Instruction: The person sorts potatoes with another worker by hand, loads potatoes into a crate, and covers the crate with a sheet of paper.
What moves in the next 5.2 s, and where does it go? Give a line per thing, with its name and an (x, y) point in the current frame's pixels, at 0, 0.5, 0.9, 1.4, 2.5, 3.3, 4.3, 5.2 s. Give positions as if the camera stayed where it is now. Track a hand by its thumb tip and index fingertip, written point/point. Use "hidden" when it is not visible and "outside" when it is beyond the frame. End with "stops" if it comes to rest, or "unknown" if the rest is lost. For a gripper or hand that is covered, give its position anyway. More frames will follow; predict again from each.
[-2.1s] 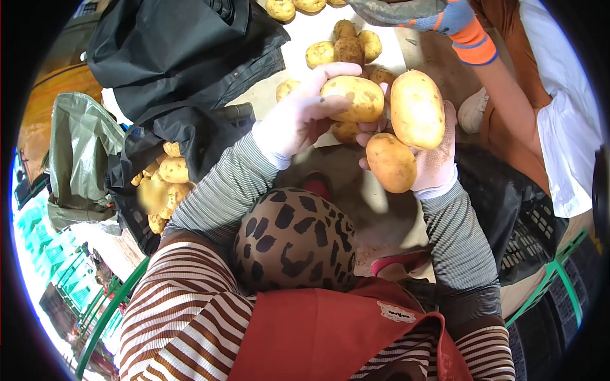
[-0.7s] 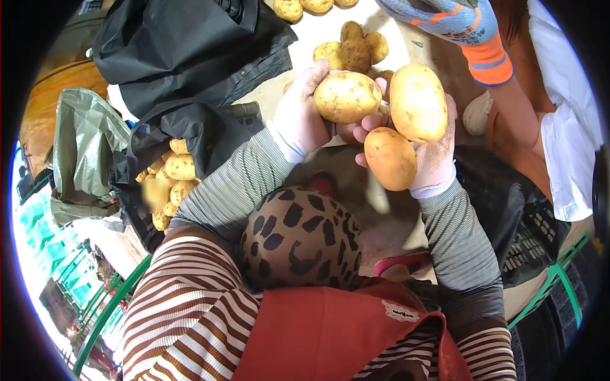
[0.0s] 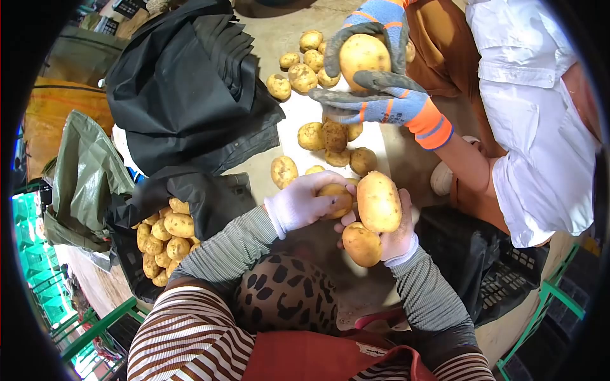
pair of yellow potatoes: (373, 219) (371, 212) (378, 207) (376, 202) (393, 191) (381, 196) (391, 196) (390, 191)
yellow potato: (335, 201) (325, 185) (333, 187) (333, 178) (334, 184) (319, 168) (331, 187) (331, 179)
left hand: (340, 205)/(352, 194) (311, 156)/(338, 166) (324, 161)/(345, 171) (316, 150)/(346, 162) (318, 164)/(342, 173) (289, 143)/(332, 160) (314, 160)/(344, 176) (315, 165)/(329, 144)
right hand: (408, 187)/(350, 190) (402, 182)/(348, 183) (413, 177)/(357, 176) (411, 175)/(355, 173) (427, 168)/(371, 154) (414, 171)/(359, 161) (425, 172)/(367, 159) (426, 169)/(372, 156)

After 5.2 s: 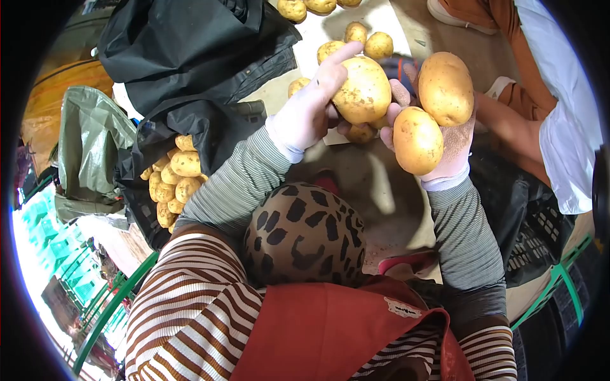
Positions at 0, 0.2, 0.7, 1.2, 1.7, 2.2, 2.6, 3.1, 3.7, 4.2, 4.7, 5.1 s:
pair of yellow potatoes: (434, 111) (442, 110) (433, 111) (427, 113) (433, 108) (423, 107) (423, 108) (422, 176) (436, 167) (426, 135) (425, 139) (414, 160)
yellow potato: (361, 90) (368, 88) (364, 86) (358, 92) (363, 84) (351, 86) (341, 86) (388, 174) (402, 159) (390, 126) (397, 147) (383, 163)
large oval potato: (298, 89) (298, 89) (298, 89) (298, 89) (298, 89) (298, 89) (298, 89) (298, 89) (312, 79) (343, 84) (391, 119) (375, 132)
left hand: (341, 69)/(357, 50) (363, 100)/(359, 48) (340, 65)/(361, 51) (351, 73)/(355, 48) (369, 106)/(362, 45) (333, 61)/(355, 48) (312, 52)/(350, 55) (386, 148)/(388, 152) (302, 65)/(312, 55) (320, 51)/(366, 51) (379, 107)/(390, 80) (365, 112)/(383, 118)
right hand: (475, 93)/(411, 67) (482, 92)/(422, 65) (475, 96)/(413, 69) (465, 92)/(398, 69) (471, 89)/(408, 63) (462, 83)/(394, 60) (459, 83)/(391, 63) (449, 143)/(403, 135) (467, 141)/(424, 124) (462, 118)/(412, 96) (446, 145)/(414, 105) (388, 177)/(404, 129)

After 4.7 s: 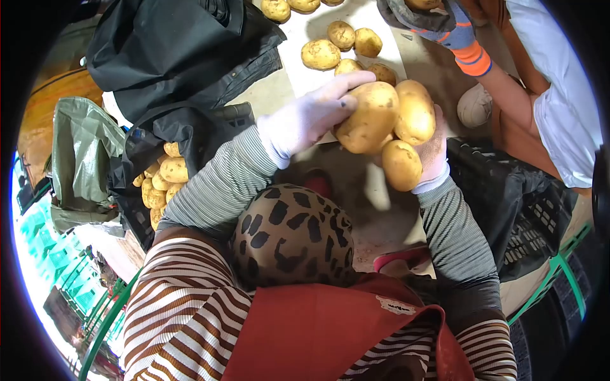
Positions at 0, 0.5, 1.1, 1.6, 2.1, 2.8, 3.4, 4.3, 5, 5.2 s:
pair of yellow potatoes: (410, 135) (399, 157) (361, 25) (261, 8) (287, 22) (270, 19) (327, 60) (346, 73) (542, 224) (514, 193)
yellow potato: (380, 145) (367, 161) hidden hidden hidden hidden hidden hidden hidden hidden
large oval potato: (367, 117) (354, 130) outside (135, 21) (161, 26) (161, 21) (242, 31) (280, 21) (542, 208) hidden
left hand: (359, 105)/(371, 76) (347, 110)/(367, 115) (257, 0)/outside (175, 34)/outside (199, 34)/outside (198, 31)/outside (261, 39)/(306, 22) (316, 58)/(320, 31) (530, 203)/(529, 184) (351, 42)/(355, 42)
right hand: (431, 141)/(398, 101) (373, 176)/(388, 126) outside outside outside outside (359, 22)/(333, 24) (385, 52)/(360, 37) (556, 232)/(551, 205) (525, 216)/(515, 199)

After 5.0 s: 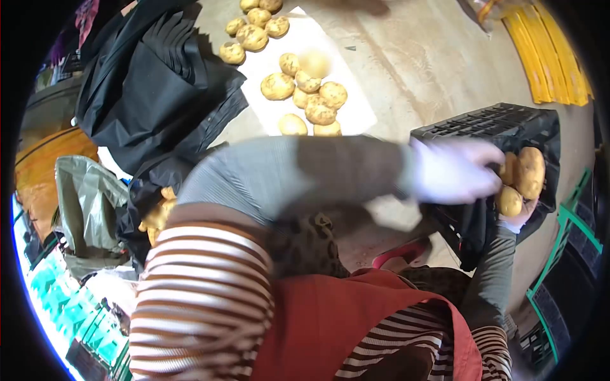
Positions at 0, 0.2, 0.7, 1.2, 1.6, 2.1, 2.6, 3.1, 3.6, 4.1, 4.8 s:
pair of yellow potatoes: (522, 184) (491, 164) hidden hidden hidden hidden hidden hidden hidden hidden hidden
handful of potatoes: (313, 121) (313, 121) (313, 121) (315, 128) (368, 127) (503, 176) hidden hidden hidden hidden hidden
speckled yellow potato: (277, 87) (277, 87) (277, 87) (277, 87) (277, 87) (277, 87) (282, 83) (260, 73) (428, 44) hidden hidden
black lined plastic crate: (491, 176) (491, 176) (491, 176) (491, 176) (491, 176) (491, 176) (482, 165) (432, 62) (440, 60) (422, 55) (422, 55)
left hand: (480, 166)/(481, 148) (294, 72)/(299, 70) (293, 136)/(292, 108) (306, 124)/(311, 130) (354, 132)/(370, 130) (456, 171)/(470, 160) (286, 95)/(275, 69) (228, 65)/(270, 46) (367, 17)/(383, 13) (324, 83)/(302, 81) (305, 90)/(310, 94)
right hand: (539, 186)/(527, 162) (507, 182)/(493, 168) (352, 119)/(356, 94) (327, 108)/(327, 109) (407, 126)/(391, 113) (515, 177)/(502, 164) (481, 108)/(476, 111) (385, 105)/(385, 99) (388, 101)/(396, 92) (324, 106)/(316, 90) (315, 107)/(325, 92)

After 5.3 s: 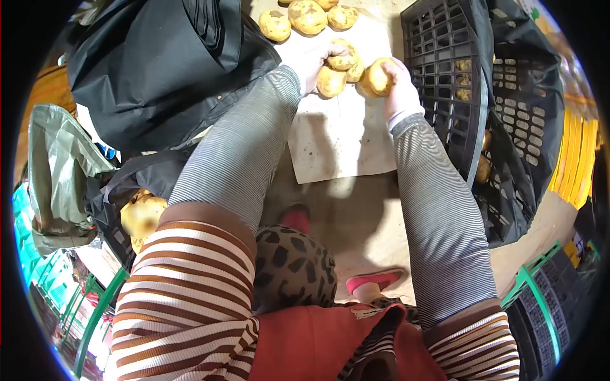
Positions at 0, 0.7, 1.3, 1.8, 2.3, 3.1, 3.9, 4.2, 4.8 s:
handful of small potatoes: (351, 71) (548, 175) hidden hidden hidden hidden hidden hidden hidden
two speckled potatoes: (291, 21) (291, 21) (294, 19) (309, 32) (330, 71) (565, 161) hidden hidden hidden
two small potatoes: (338, 14) (338, 14) (338, 14) (338, 14) (338, 14) (338, 14) (351, 27) (481, 5) hidden
black lined plastic crate: (481, 114) (481, 114) (478, 115) (484, 99) (483, 100) (486, 95) (491, 112) (491, 108) (488, 105)
left hand: (340, 48)/(343, 51) (540, 170)/(536, 125) (297, 15)/(273, 4) (327, 29)/(292, 12) (351, 84)/(324, 56) (541, 123)/(531, 58) (357, 41)/(348, 18) (502, 55)/outside outside
right hand: (387, 66)/(387, 63) (556, 257)/(562, 184) (455, 204)/(479, 169) (464, 174)/(486, 134) (461, 175)/(485, 135) (449, 182)/(485, 152) (455, 181)/(485, 151) stops

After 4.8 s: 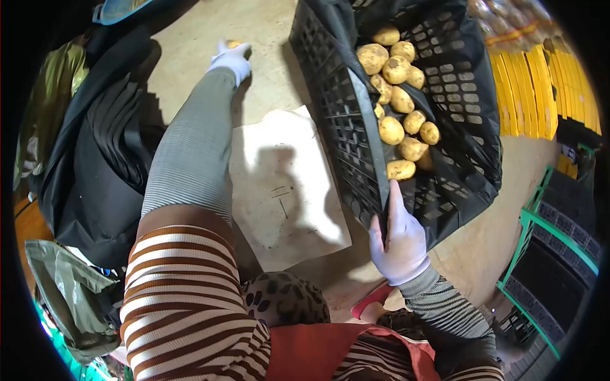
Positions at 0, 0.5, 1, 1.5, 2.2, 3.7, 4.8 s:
small yellow potato: (234, 46) (452, 81) hidden hidden hidden hidden hidden
black lined plastic crate: (400, 114) (421, 142) (408, 110) (255, 90) (251, 70) hidden hidden
white sheet of paper: (284, 189) (284, 189) (284, 189) (284, 189) (283, 162) (184, 351) (190, 351)
left hand: (242, 62)/(245, 47) (389, 81)/(413, 37) (349, 142)/(352, 127) (160, 124)/(136, 96) (311, 234)/(311, 231) (180, 357)/(185, 356) (183, 358)/(187, 358)
right hand: (377, 222)/(397, 180) (378, 225)/(399, 185) (413, 247)/(421, 223) (401, 115)/(398, 87) (334, 217)/(334, 216) (126, 362)/(120, 354) (144, 352)/(137, 348)

